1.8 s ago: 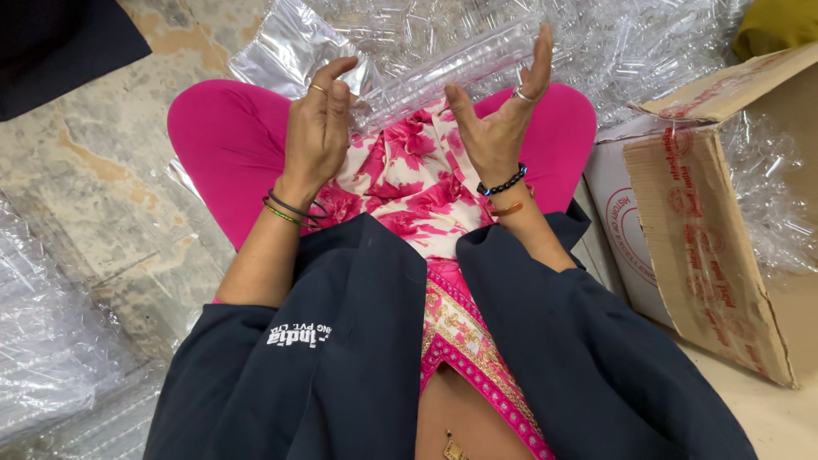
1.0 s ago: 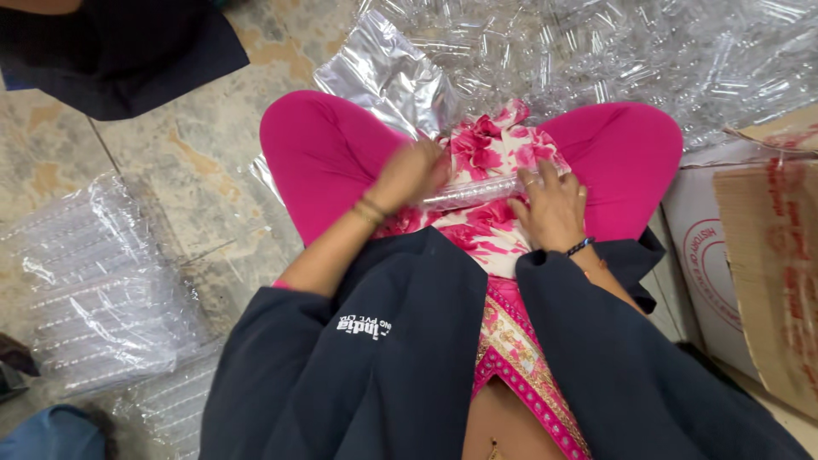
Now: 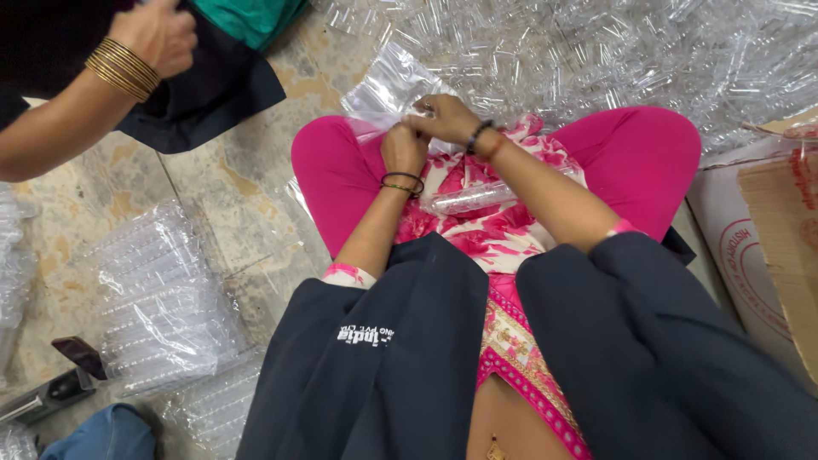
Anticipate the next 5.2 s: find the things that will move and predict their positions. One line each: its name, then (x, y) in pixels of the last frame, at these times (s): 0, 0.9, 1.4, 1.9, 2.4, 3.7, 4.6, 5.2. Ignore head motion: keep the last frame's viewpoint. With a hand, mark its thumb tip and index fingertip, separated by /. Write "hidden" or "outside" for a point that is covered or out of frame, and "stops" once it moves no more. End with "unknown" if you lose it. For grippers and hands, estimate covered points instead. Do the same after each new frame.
clear plastic bag: (394, 96) (393, 78) (395, 74) (517, 84) (532, 83) (553, 93) (512, 71) (515, 59)
left hand: (432, 120)/(423, 125) (423, 112)/(419, 121) (420, 100)/(369, 28) (453, 99)/(460, 102) (500, 53)/(493, 54) (491, 92)/(487, 91) (488, 66)/(462, 84) (471, 81)/(478, 47)
right hand: (397, 117)/(411, 100) (412, 80)/(430, 74) (409, 46)/(405, 42) unknown

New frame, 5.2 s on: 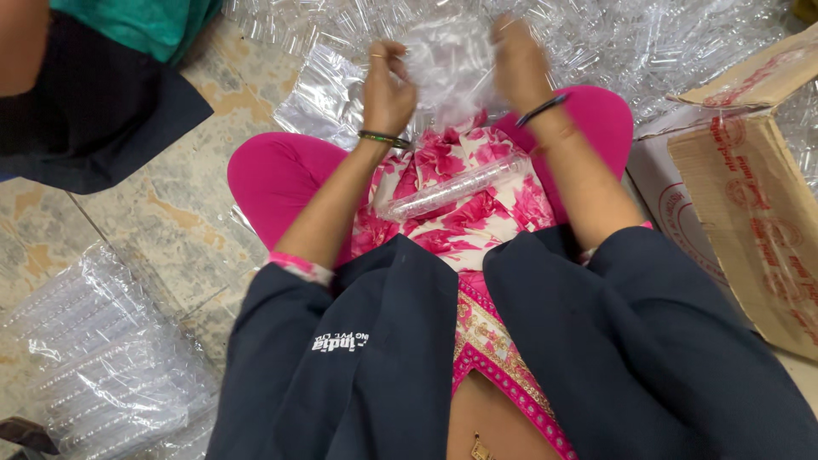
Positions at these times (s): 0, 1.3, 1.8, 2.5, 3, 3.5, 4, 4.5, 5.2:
long stack of clear plastic cups: (455, 188) (455, 188) (455, 188) (416, 122) (474, 67) (470, 120) (455, 25) (485, 4) (422, 128)
clear plastic bag: (452, 66) (498, 85) (466, 72) (347, 115) (364, 84) (423, 84) (472, 84) (507, 92) (434, 173)
left hand: (408, 83)/(409, 47) (516, 162)/(547, 134) (438, 100)/(454, 54) (414, 187)/(392, 155) (393, 87)/(385, 54) (449, 151)/(496, 119) (425, 161)/(380, 133) (437, 164)/(438, 177) (406, 218)/(404, 199)
right hand: (504, 32)/(502, 21) (410, 59)/outside (435, 113)/(435, 102) (486, 142)/(493, 112) (465, 140)/(482, 96) (462, 167)/(471, 129) (454, 99)/(465, 38) (509, 41)/outside (499, 276)/(479, 224)

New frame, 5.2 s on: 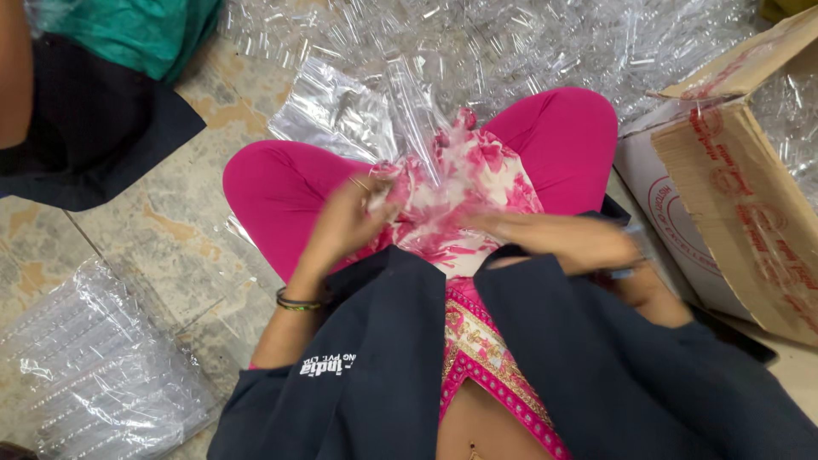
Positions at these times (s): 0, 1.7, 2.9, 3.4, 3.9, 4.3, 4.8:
clear plastic bag: (424, 160) (447, 166) stops
stack of clear plastic cups: hidden (362, 33) (334, 10) (341, 33) (389, 42) (381, 34) (398, 47)
left hand: (398, 209)/(396, 190) outside outside outside (386, 25)/(397, 23) (388, 28)/(391, 14) (417, 78)/(395, 23)
right hand: (494, 260)/(472, 209) outside (353, 49)/(360, 6) (350, 37)/(361, 7) (419, 7)/(422, 0) (410, 33)/(407, 22) (397, 59)/(405, 29)

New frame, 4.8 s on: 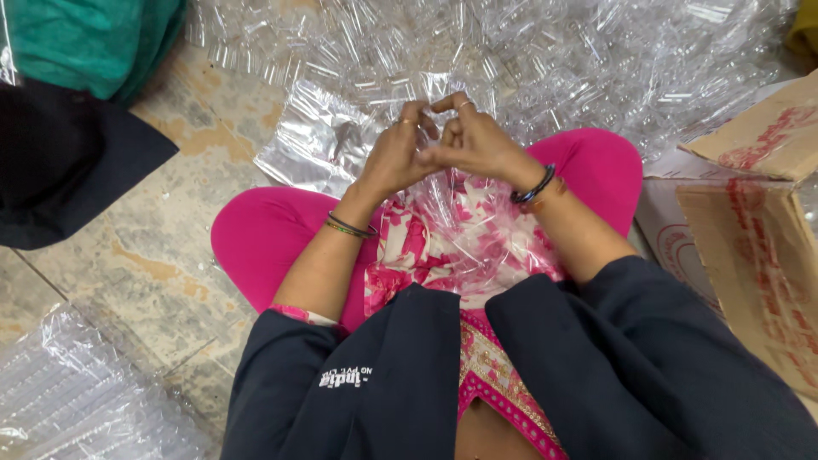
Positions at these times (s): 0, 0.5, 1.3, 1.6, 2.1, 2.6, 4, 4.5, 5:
stack of clear plastic cups: (432, 125) (375, 69) (381, 87) (380, 80) (452, 169) (475, 238) (455, 232) (455, 260) (459, 266)
small clear plastic cup: hidden hidden hidden outside (503, 170) (530, 228) (540, 242) (546, 249) (513, 265)
left hand: (451, 158)/(429, 97) (365, 45)/(375, 38) (393, 57)/(396, 64) (382, 54)/(392, 53) (472, 162)/(466, 131) (490, 250)/(487, 233) (468, 244)/(464, 193) (467, 246)/(471, 224) (478, 244)/(477, 213)
right hand: (433, 145)/(440, 103) outside outside outside (482, 196)/(502, 152) (529, 253)/(517, 237) (500, 274)/(533, 218) (534, 271)/(537, 219) (484, 285)/(512, 248)

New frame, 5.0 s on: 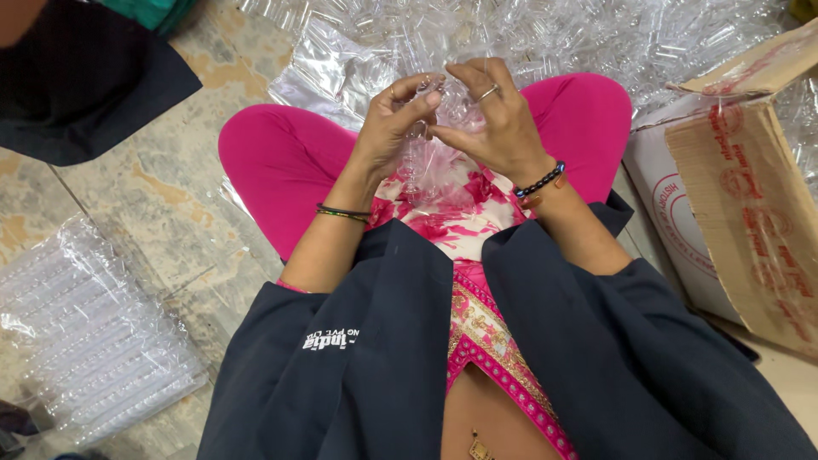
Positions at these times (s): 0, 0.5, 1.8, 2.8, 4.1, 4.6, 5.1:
stack of clear plastic cups: (419, 128) (396, 118) (402, 107) (405, 93) (405, 81) (412, 87) (397, 94)
small clear plastic cup: (460, 100) (451, 87) (479, 62) (467, 72) (456, 78) (449, 80) (487, 47)
left hand: (434, 96)/(439, 77) (419, 98)/(417, 72) (421, 92)/(400, 65) (415, 84)/(392, 52) (432, 84)/(380, 24) (446, 96)/(391, 33) (428, 93)/(390, 38)
right hand: (436, 131)/(454, 70) (444, 110)/(449, 74) (505, 22)/(467, 22) (434, 116)/(454, 68) (451, 95)/(461, 55) (468, 71)/(473, 64) (475, 75)/(485, 38)

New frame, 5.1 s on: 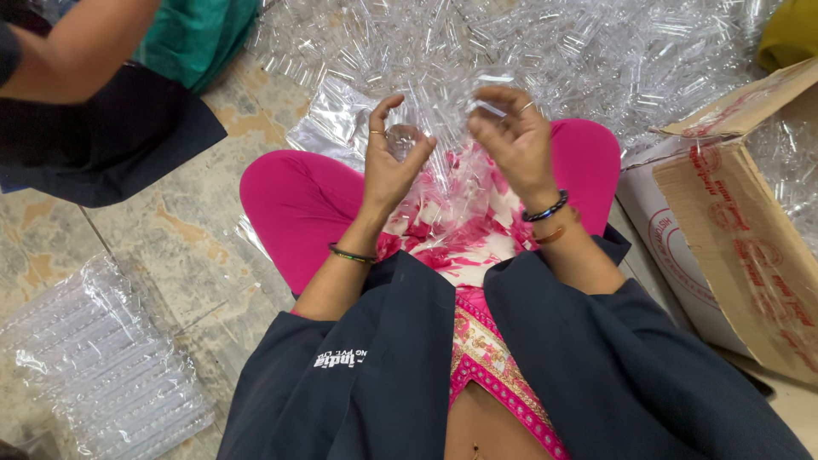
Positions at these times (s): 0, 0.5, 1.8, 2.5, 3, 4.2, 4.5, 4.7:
stack of clear plastic cups: (405, 141) (419, 156) (416, 186) (348, 63) (369, 70) (457, 146) (427, 146) (378, 106)
small clear plastic cup: (486, 100) (504, 89) hidden hidden hidden hidden hidden hidden
left hand: (433, 140)/(398, 93) (445, 158)/(408, 106) (427, 206)/(417, 162) (371, 71)/(352, 63) (402, 89)/(389, 83) (448, 175)/(430, 143) (433, 176)/(411, 141) (401, 146)/(382, 128)
right hand: (476, 123)/(484, 92) (482, 110)/(494, 77) (428, 185)/(426, 146) (419, 64)/(423, 33) (464, 47)/(469, 21) (536, 126)/(542, 105) (551, 75)/(557, 51) (486, 64)/(489, 59)

